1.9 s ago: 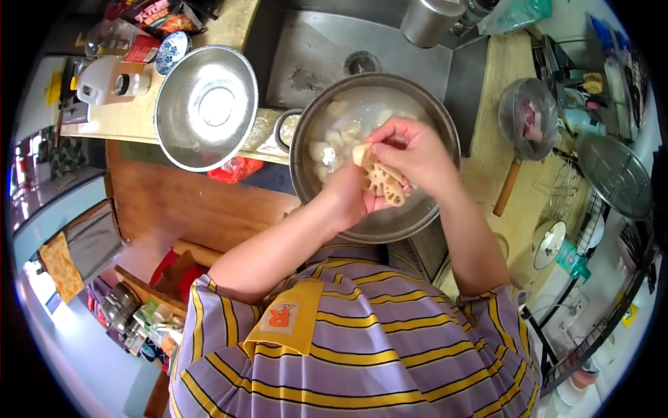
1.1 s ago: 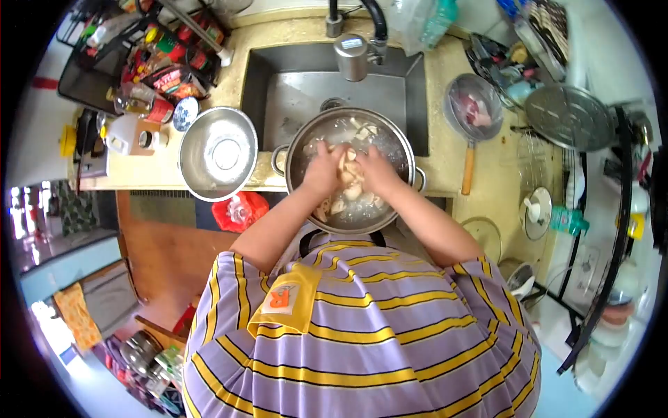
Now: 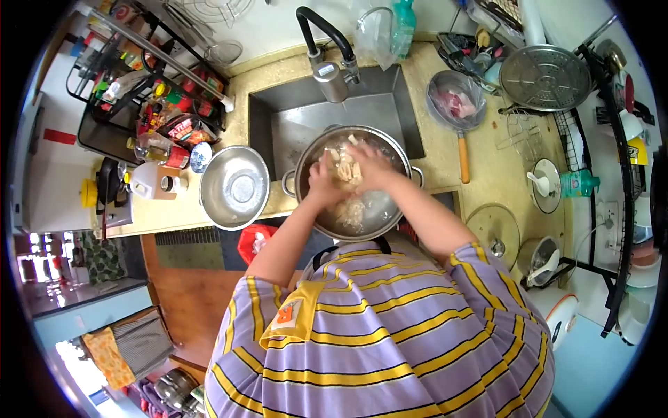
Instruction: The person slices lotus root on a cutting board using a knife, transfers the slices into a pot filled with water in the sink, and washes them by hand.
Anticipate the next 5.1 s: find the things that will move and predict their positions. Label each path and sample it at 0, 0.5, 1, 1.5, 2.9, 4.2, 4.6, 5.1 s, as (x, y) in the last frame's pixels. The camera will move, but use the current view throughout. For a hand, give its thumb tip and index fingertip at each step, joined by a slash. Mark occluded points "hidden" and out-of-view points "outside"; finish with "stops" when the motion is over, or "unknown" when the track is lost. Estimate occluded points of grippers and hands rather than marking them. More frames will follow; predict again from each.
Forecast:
cut lotus root pieces: (347, 170) (355, 182) (350, 177) (339, 158) (337, 163) (348, 194) (344, 187) (331, 154)
left hand: (349, 197)/(322, 151) (343, 200)/(337, 161) (344, 189)/(339, 169) (329, 151)/(336, 151) (326, 161)/(316, 160) (345, 185)/(331, 173) (342, 185)/(343, 173) (316, 147)/(328, 147)
right hand: (361, 189)/(351, 146) (378, 199)/(358, 160) (362, 196)/(356, 172) (339, 155)/(346, 146) (337, 154)/(343, 143) (351, 191)/(371, 184) (354, 186)/(357, 172) (336, 151)/(340, 144)

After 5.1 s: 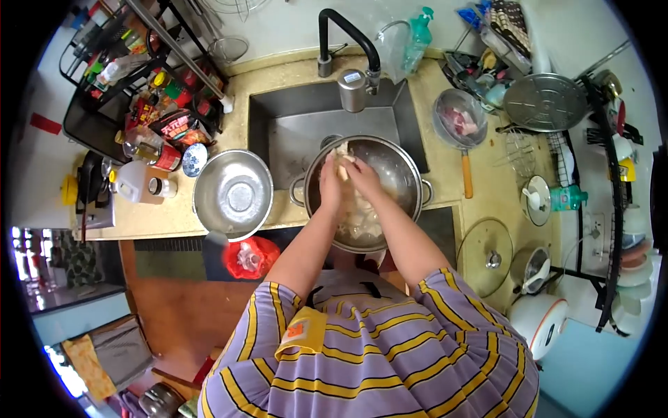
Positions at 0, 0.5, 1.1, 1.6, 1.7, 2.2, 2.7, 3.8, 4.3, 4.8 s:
cut lotus root pieces: (342, 165) (345, 177) (362, 194) (361, 179) (356, 167) (367, 174) (370, 173) (230, 189) stops
left hand: (329, 157)/(338, 158) (353, 183)/(358, 180) (360, 212)/(359, 184) (348, 175)/(333, 168) (349, 169)/(338, 165) (372, 169)/(369, 163) (374, 176)/(370, 167) (301, 198)/(293, 179) (338, 159)/(335, 155) (355, 172)/(357, 166)
right hand: (346, 162)/(348, 155) (351, 179)/(350, 168) (367, 210)/(363, 183) (380, 165)/(380, 164) (372, 164)/(367, 163) (382, 172)/(372, 164) (382, 173)/(373, 164) (359, 169)/(361, 161) (354, 154)/(353, 147) (370, 170)/(360, 163)

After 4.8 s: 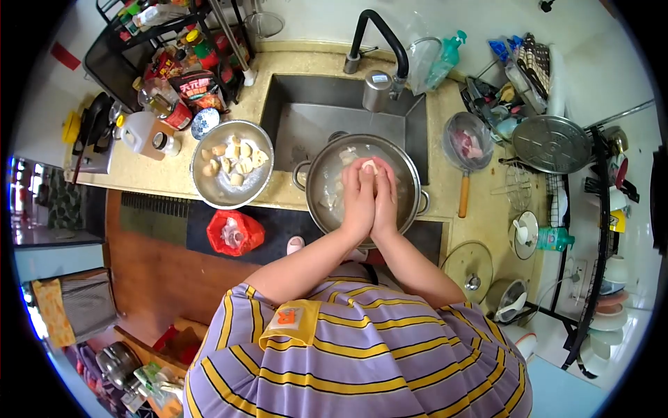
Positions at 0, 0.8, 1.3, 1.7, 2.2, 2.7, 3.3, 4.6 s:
left hand: (364, 167)/(366, 162) (240, 156)/(223, 143) (347, 224)/(353, 181) (344, 224)/(357, 197) (364, 196)/(364, 163) (350, 198)/(345, 173) (255, 174)/(249, 148) (373, 186)/(379, 150)
right hand: (378, 168)/(370, 160) (251, 139)/(259, 129) (370, 190)/(376, 174) (356, 200)/(363, 193) (371, 176)/(363, 170) (347, 176)/(341, 174) (347, 154)/(349, 147) (377, 184)/(383, 153)

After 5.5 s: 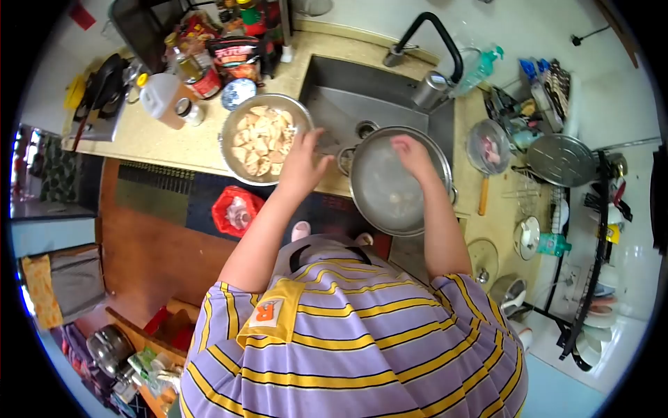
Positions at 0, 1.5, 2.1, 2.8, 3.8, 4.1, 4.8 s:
small lotus root scraps: hidden (436, 181) (413, 187) (471, 162) (443, 180) (437, 182) (424, 186)
left hand: (332, 160)/(320, 128) (405, 207)/(410, 175) (404, 184)/(400, 179) (392, 178)/(397, 161) (368, 169)/(373, 162) (392, 186)/(397, 181) (408, 182)/(406, 176)
right hand: (393, 146)/(391, 139) (437, 169)/(432, 169) (418, 174)/(411, 175) (474, 138)/(464, 148) (447, 156)/(442, 170) (445, 163)/(439, 174) (430, 168)/(422, 172)

